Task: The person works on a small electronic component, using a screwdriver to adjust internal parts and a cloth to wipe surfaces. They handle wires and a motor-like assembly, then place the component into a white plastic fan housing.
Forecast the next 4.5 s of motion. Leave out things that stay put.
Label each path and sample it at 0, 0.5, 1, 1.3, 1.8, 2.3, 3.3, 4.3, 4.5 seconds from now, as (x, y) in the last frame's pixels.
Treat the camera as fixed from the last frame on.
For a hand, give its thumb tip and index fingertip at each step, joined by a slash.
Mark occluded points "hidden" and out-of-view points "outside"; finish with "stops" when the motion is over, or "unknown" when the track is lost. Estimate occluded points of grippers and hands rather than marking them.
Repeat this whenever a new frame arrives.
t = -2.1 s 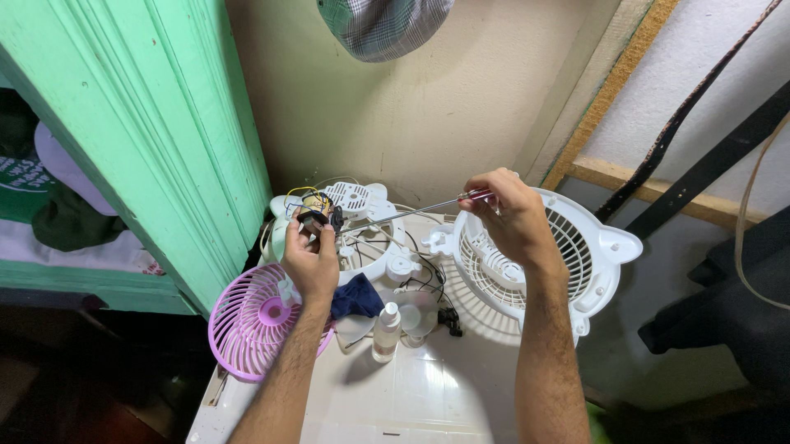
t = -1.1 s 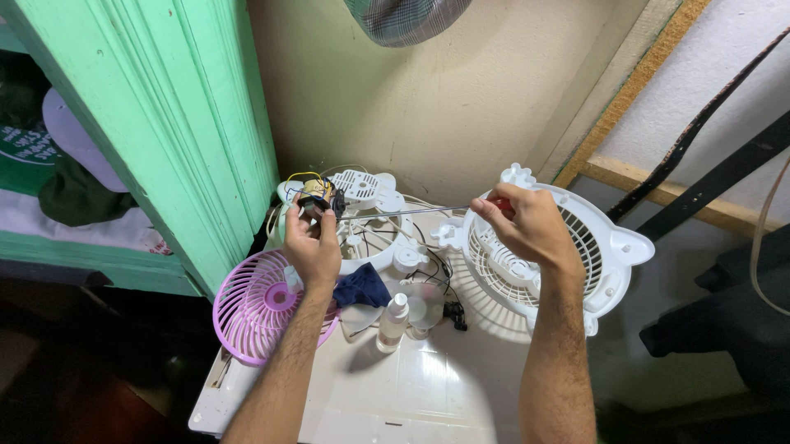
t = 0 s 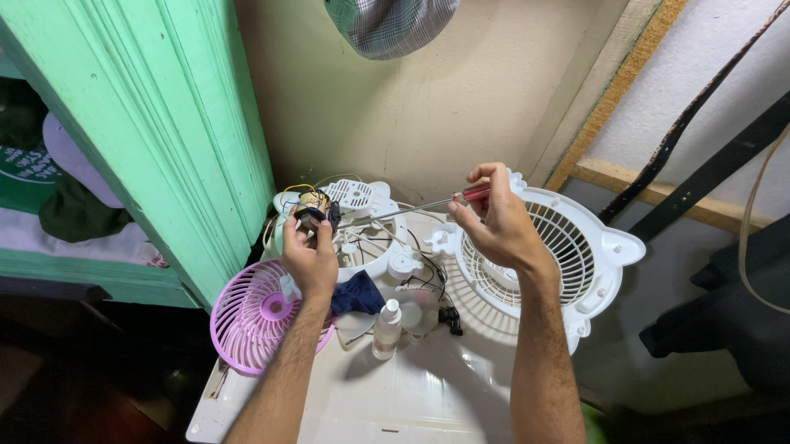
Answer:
long red-handled screwdriver: (417, 207) (420, 217) (424, 221) (424, 217) (426, 226) (420, 225) (425, 232) (372, 232) (363, 239)
left hand: (325, 222)/(300, 204) (330, 224)/(306, 206) (335, 225)/(311, 204) (334, 227)/(312, 211) (336, 228)/(311, 205) (332, 226)/(316, 209) (337, 228)/(312, 209) (319, 220)/(299, 202) (317, 220)/(297, 203)
right hand: (451, 206)/(468, 189) (451, 219)/(455, 204) (459, 211)/(464, 208) (448, 222)/(454, 209) (458, 221)/(462, 220) (445, 234)/(441, 221) (449, 232)/(453, 228) (393, 246)/(393, 235) (386, 248)/(385, 238)

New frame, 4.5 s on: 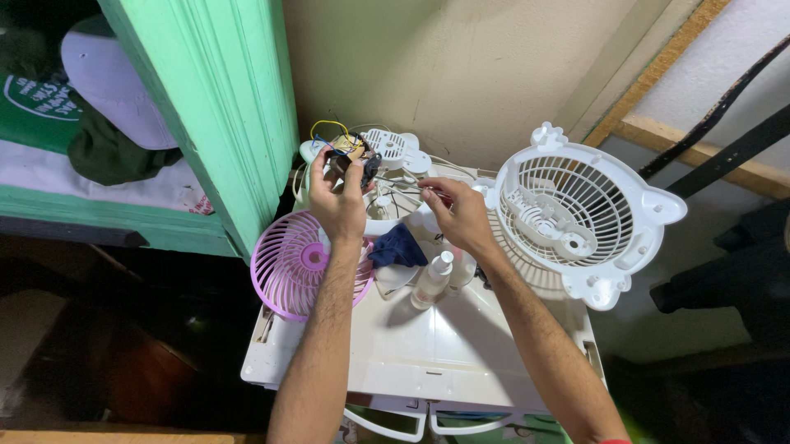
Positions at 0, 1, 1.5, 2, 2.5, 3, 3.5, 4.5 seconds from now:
long red-handled screwdriver: (401, 184) (388, 198) (382, 188) stops
left hand: (354, 162)/(332, 144) (366, 165)/(348, 147) (376, 169)/(358, 149) (427, 170)/(417, 149) (503, 179)/(485, 155) (556, 170)/(533, 165) (546, 176)/(519, 161) (527, 214)/(534, 191)
right hand: (422, 195)/(420, 185) (407, 221)/(412, 206) (415, 213)/(419, 193) (433, 224)/(463, 150) (489, 203)/(527, 151) (546, 208)/(573, 162) (566, 206)/(582, 168) (542, 237)/(544, 196)

